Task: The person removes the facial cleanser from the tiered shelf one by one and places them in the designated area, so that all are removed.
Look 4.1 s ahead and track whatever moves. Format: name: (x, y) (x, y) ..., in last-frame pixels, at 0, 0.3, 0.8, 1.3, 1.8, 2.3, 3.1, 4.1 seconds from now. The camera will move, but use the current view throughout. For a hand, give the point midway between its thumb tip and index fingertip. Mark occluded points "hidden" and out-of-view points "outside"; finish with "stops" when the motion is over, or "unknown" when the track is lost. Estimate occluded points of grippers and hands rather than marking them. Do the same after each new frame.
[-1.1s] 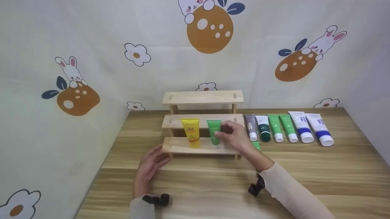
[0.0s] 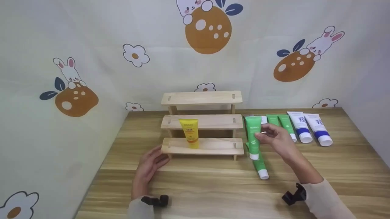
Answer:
green tube with white cap: (253, 137) (264, 141) (273, 153) (272, 159) (270, 161) (272, 164) stops
right hand: (253, 134) (263, 136) (270, 145) (269, 152) (269, 154) (271, 149) (235, 141) (200, 139)

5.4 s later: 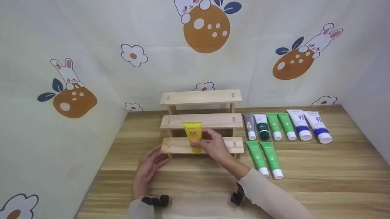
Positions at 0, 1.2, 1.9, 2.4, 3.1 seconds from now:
yellow facial cleanser tube: (194, 137) (246, 142) (274, 144) (286, 148) (288, 157)
right hand: (192, 138) (244, 141) (273, 141) (284, 146) (288, 155)

